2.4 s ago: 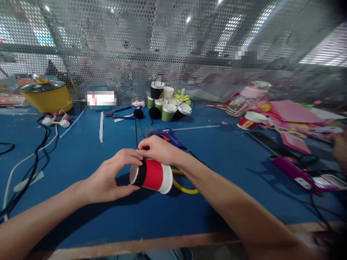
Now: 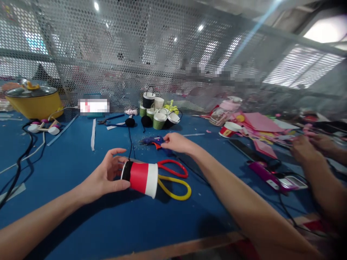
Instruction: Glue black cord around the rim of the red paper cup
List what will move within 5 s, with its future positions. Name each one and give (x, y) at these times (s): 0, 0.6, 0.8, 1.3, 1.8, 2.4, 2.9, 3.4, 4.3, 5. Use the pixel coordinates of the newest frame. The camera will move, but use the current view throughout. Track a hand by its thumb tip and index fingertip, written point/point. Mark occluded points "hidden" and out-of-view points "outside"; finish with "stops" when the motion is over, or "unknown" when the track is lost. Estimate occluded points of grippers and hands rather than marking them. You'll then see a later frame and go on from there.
red paper cup: (140, 178) (135, 165) (134, 164) (130, 160) (130, 160) (131, 160) (132, 165) (132, 160) (131, 163) (133, 166)
blue hot glue gun: (157, 142) (155, 139) (157, 144) (157, 159) (157, 162) (158, 163) (158, 158) (158, 167) (158, 163) (157, 159)
left hand: (129, 182)/(128, 151) (126, 173)/(127, 153) (124, 171)/(126, 151) (124, 167)/(123, 149) (124, 168)/(124, 150) (123, 169)/(125, 150) (124, 171)/(127, 152) (124, 170)/(125, 151) (124, 172)/(124, 145) (123, 173)/(125, 146)
right hand: (160, 144)/(163, 143) (157, 147)/(159, 149) (155, 155)/(158, 159) (156, 164)/(156, 169) (156, 167)/(161, 172) (157, 167)/(164, 173) (159, 163)/(163, 169) (157, 170)/(162, 177) (158, 167)/(166, 174) (158, 163)/(164, 169)

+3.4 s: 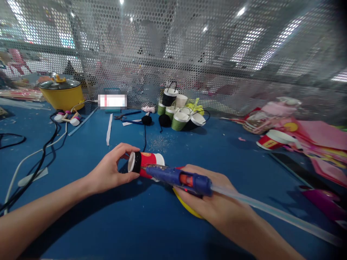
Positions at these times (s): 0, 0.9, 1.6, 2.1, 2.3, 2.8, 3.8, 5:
red paper cup: (146, 163) (146, 166) (147, 170) (146, 165) (145, 164) (149, 175) (154, 183) (149, 179)
blue hot glue gun: (179, 179) (180, 175) (179, 168) (181, 143) (177, 139) (180, 150) stops
black cord: (145, 142) (145, 142) (145, 142) (145, 142) (145, 142) (145, 139) (152, 160) (146, 147)
left hand: (137, 173)/(140, 151) (137, 174)/(140, 145) (136, 176)/(140, 146) (135, 171)/(137, 142) (132, 169)/(137, 141) (135, 179)/(142, 140) (139, 190)/(145, 155) (143, 180)/(144, 159)
right hand: (176, 181)/(182, 190) (178, 177)/(188, 188) (179, 173)/(186, 181) (174, 151)/(180, 156) (175, 142)/(179, 154) (142, 149)/(144, 162) (147, 147)/(152, 154) (146, 155)/(148, 161)

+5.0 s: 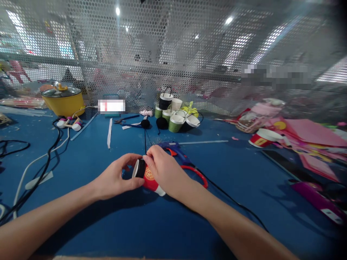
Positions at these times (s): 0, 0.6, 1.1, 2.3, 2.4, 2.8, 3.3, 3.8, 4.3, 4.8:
red paper cup: (149, 177) (151, 180) (155, 182) (147, 167) (146, 167) (145, 166) (145, 167) (145, 166) (145, 165) (147, 169)
blue hot glue gun: (175, 149) (175, 149) hidden (179, 152) (180, 156) (178, 168) (179, 168) (178, 170) (177, 174) (178, 165)
left hand: (144, 178)/(144, 159) (143, 181)/(145, 161) (142, 186)/(148, 163) (136, 172)/(141, 152) (136, 172)/(141, 152) (137, 172)/(141, 152) (136, 173)/(141, 152) (137, 172)/(141, 152) (136, 172)/(141, 151) (136, 174)/(144, 153)
right hand: (146, 155)/(148, 161) (145, 152)/(146, 159) (151, 134)/(150, 141) (172, 161)/(175, 169) (172, 166)/(180, 176) (175, 174)/(173, 181) (175, 174)/(180, 180) (175, 175)/(182, 182) (175, 178)/(178, 183) (177, 169)/(176, 175)

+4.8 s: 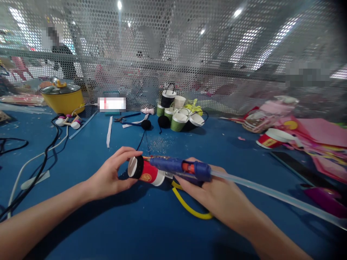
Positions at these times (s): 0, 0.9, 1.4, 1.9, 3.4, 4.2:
blue hot glue gun: (180, 168) (182, 174) (182, 172) (179, 167) (182, 142) (180, 151)
left hand: (135, 176)/(143, 154) (136, 175)/(142, 151) (135, 175)/(142, 151) (135, 176)/(145, 150) (135, 173)/(136, 140) (137, 182)/(136, 139)
right hand: (179, 172)/(178, 178) (180, 178)/(183, 187) (178, 177)/(182, 185) (179, 170)/(178, 177) (178, 148)/(182, 155) (134, 153)/(137, 160)

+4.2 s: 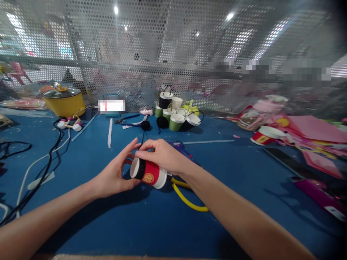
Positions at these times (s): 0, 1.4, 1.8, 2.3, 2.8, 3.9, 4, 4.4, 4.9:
red paper cup: (149, 173) (154, 177) (146, 178) (146, 181) (146, 179) (154, 202) (153, 209) (149, 178) (149, 175)
blue hot glue gun: (179, 148) (179, 148) (179, 148) (179, 148) (179, 148) (179, 148) (179, 148) (177, 148) (179, 139)
black cord: (142, 141) (149, 147) (144, 150) (143, 150) (143, 148) (144, 145) (147, 144) (128, 144) (128, 145)
black yarn ball: (145, 125) (145, 125) (145, 125) (145, 125) (145, 125) (152, 116) (152, 116) (150, 118) (150, 118)
left hand: (139, 179)/(137, 139) (142, 189)/(144, 148) (150, 185)/(144, 151) (149, 186)/(143, 150) (143, 177)/(142, 152) (142, 195)/(152, 169) (137, 198)/(153, 161) (138, 177)/(132, 134) (141, 179)/(132, 134)
right hand: (136, 152)/(139, 158) (147, 153)/(153, 160) (143, 158)/(147, 164) (143, 157)/(146, 165) (143, 160)/(146, 166) (140, 109)/(141, 109) (145, 111)/(146, 115) (182, 154)/(182, 154) (181, 149)/(181, 150)

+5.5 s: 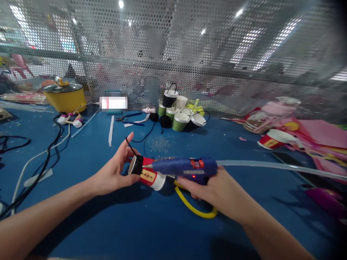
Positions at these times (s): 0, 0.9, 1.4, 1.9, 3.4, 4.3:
blue hot glue gun: (185, 168) (186, 169) (184, 176) (183, 178) (187, 171) (185, 178)
right hand: (178, 176)/(186, 188) (179, 177)/(177, 185) (180, 181)/(181, 189) (179, 181)/(181, 187) (182, 178)/(187, 184) (180, 182)/(183, 188)

